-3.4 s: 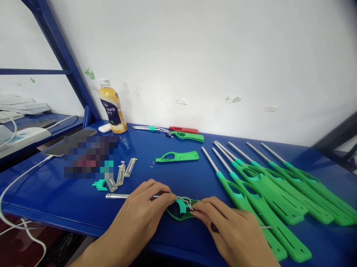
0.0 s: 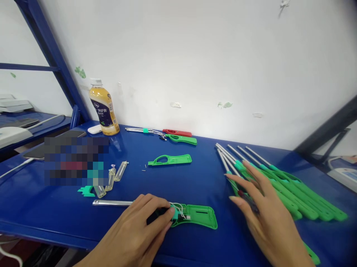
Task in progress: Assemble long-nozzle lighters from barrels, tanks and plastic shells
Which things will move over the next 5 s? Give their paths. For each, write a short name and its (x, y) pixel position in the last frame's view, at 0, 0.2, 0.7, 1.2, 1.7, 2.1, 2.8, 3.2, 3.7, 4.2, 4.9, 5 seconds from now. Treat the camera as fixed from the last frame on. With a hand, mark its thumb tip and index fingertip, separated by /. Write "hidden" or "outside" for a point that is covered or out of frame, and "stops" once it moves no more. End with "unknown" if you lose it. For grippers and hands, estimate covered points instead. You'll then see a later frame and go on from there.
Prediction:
open green lighter with metal barrel: (173, 213) (174, 213) (166, 212) stops
clear plastic fuel tank: (121, 171) (121, 171) (121, 171) (121, 171) (121, 171) (125, 167) (169, 175) (177, 177) (174, 179) (175, 177) (166, 178) (165, 179)
screwdriver with red and clear handle: hidden (229, 201) (229, 201) (229, 201) (222, 193) (218, 186) (225, 195) stops
assembled green long-nozzle lighter: (245, 197) (240, 192) (238, 190) (241, 193) stops
assembled green long-nozzle lighter: (262, 199) (265, 204) (258, 193) (258, 198) stops
left hand: (163, 218)/(177, 214) (164, 220)/(178, 214) outside/(174, 183) (135, 193)/(147, 172) (116, 163)/(114, 166) (129, 165)/(120, 171) (168, 185)/(171, 186) (121, 157)/(118, 153) (117, 163)/(115, 157) (122, 158)/(121, 152) (155, 158)/(156, 163) (159, 163)/(158, 168)
right hand: (233, 194)/(228, 176) (216, 202)/(211, 175) (217, 200)/(216, 177) (208, 205)/(204, 181) (216, 204)/(211, 193) (213, 203)/(210, 192) (166, 180)/(160, 170) (177, 176)/(175, 166) (172, 176)/(172, 166) (172, 174)/(170, 168) (163, 178)/(160, 175) (161, 180)/(158, 176)

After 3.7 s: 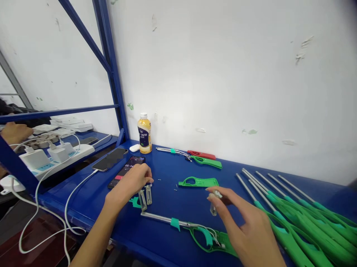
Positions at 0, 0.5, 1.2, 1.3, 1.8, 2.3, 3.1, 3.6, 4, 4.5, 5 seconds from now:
clear plastic fuel tank: (215, 202) (217, 201) (213, 201) (212, 202) (213, 202) (212, 199) (210, 203) (212, 202) (209, 207) (210, 209) (216, 200)
left hand: (154, 178)/(151, 173) (159, 175)/(157, 170) (200, 183)/(196, 186) (203, 187)/(199, 190) (208, 191)/(204, 198) (201, 189)/(202, 197) (200, 192)/(195, 204) (201, 194)/(194, 206) (202, 198)/(193, 209) (200, 196)/(192, 213) (203, 188)/(195, 207)
right hand: (212, 199)/(207, 189) (212, 197)/(207, 191) (204, 200)/(201, 196) (203, 201)/(199, 197) (204, 201)/(199, 196) (207, 198)/(201, 192) (209, 201)/(198, 192) (210, 201)/(197, 190) (204, 204)/(197, 195) (207, 206)/(196, 197) (211, 203)/(204, 193)

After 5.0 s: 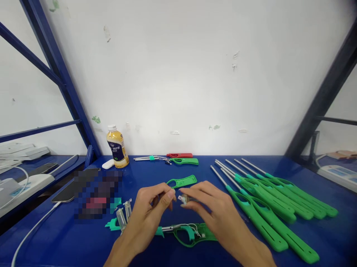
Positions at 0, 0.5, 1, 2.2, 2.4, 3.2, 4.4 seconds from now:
clear plastic fuel tank: (185, 199) (209, 184) (200, 212) (204, 240) (205, 238) (206, 239) (208, 239)
left hand: (176, 190)/(173, 211) (189, 212)/(194, 221) (179, 229)/(186, 230) (173, 227)/(185, 222) (176, 226)/(184, 225) (176, 227)/(186, 226) (171, 231)/(177, 218)
right hand: (185, 202)/(179, 195) (203, 187)/(207, 194) (202, 230)/(203, 224) (205, 233)/(202, 240) (211, 230)/(200, 235) (211, 227)/(200, 233) (220, 228)/(205, 232)

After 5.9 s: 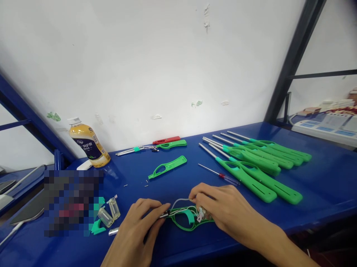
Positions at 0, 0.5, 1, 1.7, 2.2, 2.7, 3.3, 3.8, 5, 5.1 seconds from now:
left hand: (162, 217)/(171, 204) (164, 216)/(171, 209) (164, 216)/(172, 209) (165, 218)/(175, 213) (166, 216)/(175, 208) (165, 216)/(171, 208) (161, 214)/(174, 205) (159, 215)/(177, 207) (162, 213)/(173, 210) (162, 212)/(171, 214)

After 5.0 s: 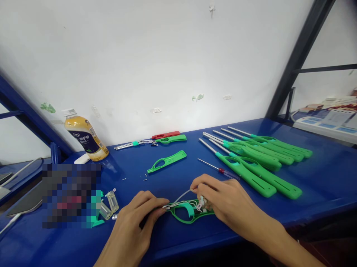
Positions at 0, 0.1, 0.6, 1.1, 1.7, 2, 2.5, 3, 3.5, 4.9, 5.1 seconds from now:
clear plastic fuel tank: (203, 203) (203, 203) (204, 204) (204, 204) (202, 186) (199, 189) (198, 191) (197, 194) (198, 195) (198, 194) (203, 191)
left hand: (161, 206)/(172, 203) (160, 205)/(170, 207) (165, 213)/(171, 213) (182, 194)/(192, 187) (179, 195)/(188, 191) (181, 195)/(189, 192) (180, 196)/(189, 194) (181, 197)/(191, 196) (181, 195)/(189, 195) (181, 195)/(189, 197) (183, 197)/(189, 191)
right hand: (213, 193)/(197, 197) (214, 193)/(197, 197) (209, 192)/(198, 199) (205, 190)/(199, 200) (200, 190)/(199, 188) (198, 193)/(192, 189) (197, 193)/(191, 189) (199, 196)/(189, 188) (200, 194)/(191, 190) (197, 197)/(191, 189) (198, 196)/(195, 188)

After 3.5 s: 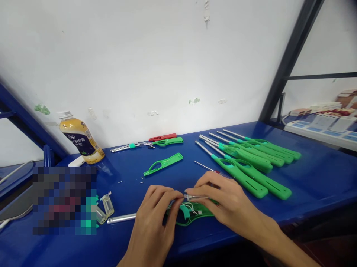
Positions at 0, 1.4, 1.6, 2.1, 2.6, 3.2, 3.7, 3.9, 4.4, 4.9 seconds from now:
clear plastic fuel tank: (194, 197) (193, 196) (198, 193) (205, 197) stops
left hand: (177, 197)/(185, 198) (176, 197)/(184, 199) (179, 199)/(185, 193) (180, 209)/(185, 203) (179, 207)/(186, 202) (165, 210)/(172, 194) (167, 201)/(175, 202) (167, 201)/(178, 201) (168, 203)/(181, 203) (170, 205)/(181, 201)
right hand: (195, 196)/(187, 192) (193, 199)/(186, 191) (193, 198)/(191, 190) (200, 200)/(198, 196) stops

